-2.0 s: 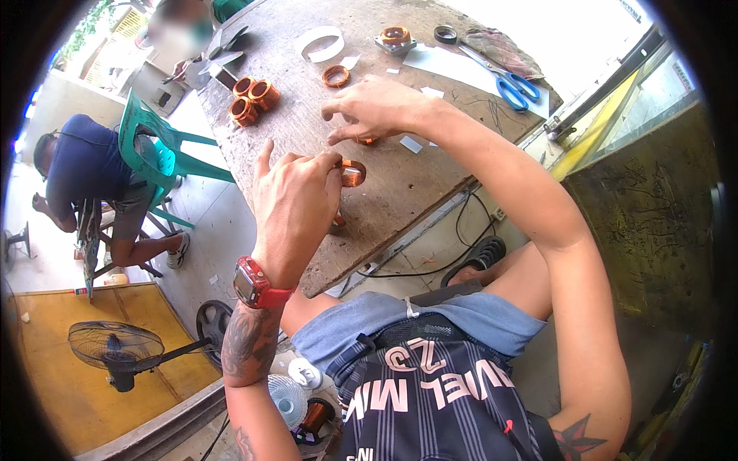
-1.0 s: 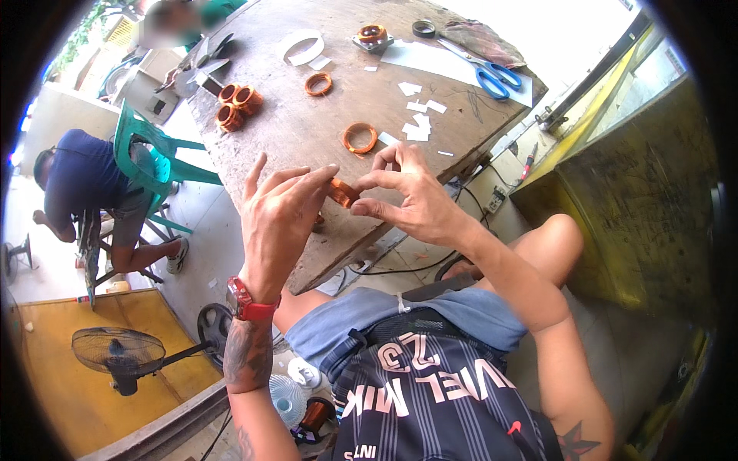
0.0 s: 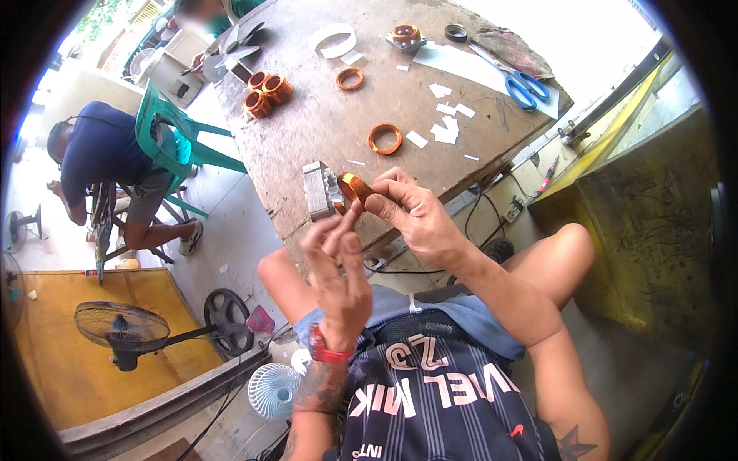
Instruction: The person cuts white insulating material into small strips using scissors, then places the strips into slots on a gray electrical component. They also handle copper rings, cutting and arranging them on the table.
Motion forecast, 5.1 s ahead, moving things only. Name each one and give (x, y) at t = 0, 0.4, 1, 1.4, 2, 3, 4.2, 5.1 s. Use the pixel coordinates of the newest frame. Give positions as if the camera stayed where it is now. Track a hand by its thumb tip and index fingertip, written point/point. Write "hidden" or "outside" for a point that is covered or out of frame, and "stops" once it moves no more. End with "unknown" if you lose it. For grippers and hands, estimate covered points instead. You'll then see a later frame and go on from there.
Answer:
copper wire coil: (355, 190) (351, 198) (359, 189) (358, 200) (356, 208) (369, 191) (353, 193) (340, 200)
left hand: (357, 236)/(337, 218) (356, 220)/(319, 194) (388, 256)/(378, 239) (333, 201)/(333, 166) (335, 203)/(337, 188) (382, 331)/(397, 290) (299, 214)/(300, 206) (310, 222)/(319, 206)
right hand: (366, 204)/(355, 202) (367, 229)/(361, 216) (364, 208)/(356, 203) (365, 220)/(354, 217) (369, 233)/(356, 217) (384, 212)/(374, 197) (375, 212)/(368, 204) (362, 215)/(351, 204)

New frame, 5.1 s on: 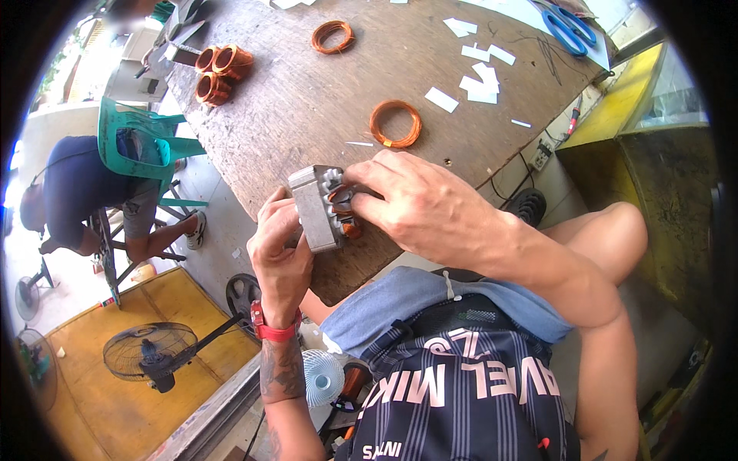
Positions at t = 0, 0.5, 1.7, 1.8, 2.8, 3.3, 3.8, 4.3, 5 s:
gray metal motor stator: (321, 207) (316, 213) (307, 205) (308, 205) (308, 206) (306, 210) (302, 206) (305, 201) (315, 205)
left hand: (312, 225)/(319, 205) (310, 228)/(314, 201) (286, 229)/(276, 208) (287, 226)/(275, 205) (291, 232)/(285, 209) (309, 219)/(308, 193) (299, 215)/(291, 191) (306, 208)/(301, 188) (259, 274)/(241, 261)
right hand: (378, 213)/(361, 200) (381, 214)/(356, 199) (359, 191)/(353, 174) (348, 190)/(343, 172) (345, 202)/(340, 185) (341, 194)/(337, 187) (338, 206)/(333, 176) (344, 194)/(344, 172) (420, 167)/(434, 111)

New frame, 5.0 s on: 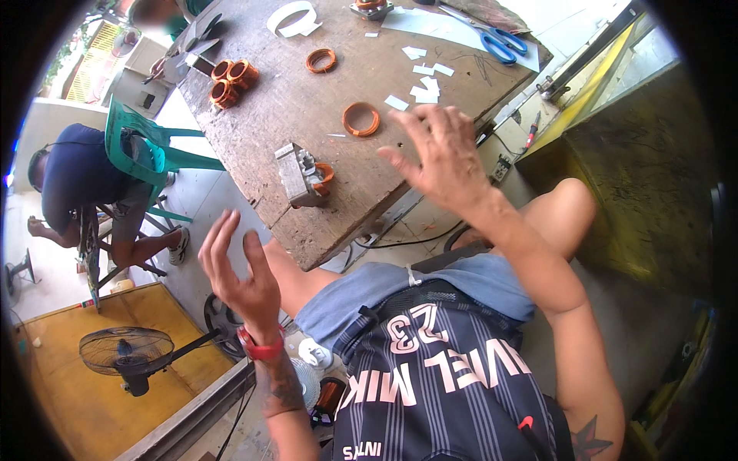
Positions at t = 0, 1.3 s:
white insulating strip: (397, 103) (408, 176)
left hand: (250, 230)/(238, 212) (400, 188)/(395, 169)
right hand: (381, 153)/(393, 114) (417, 178)/(409, 165)

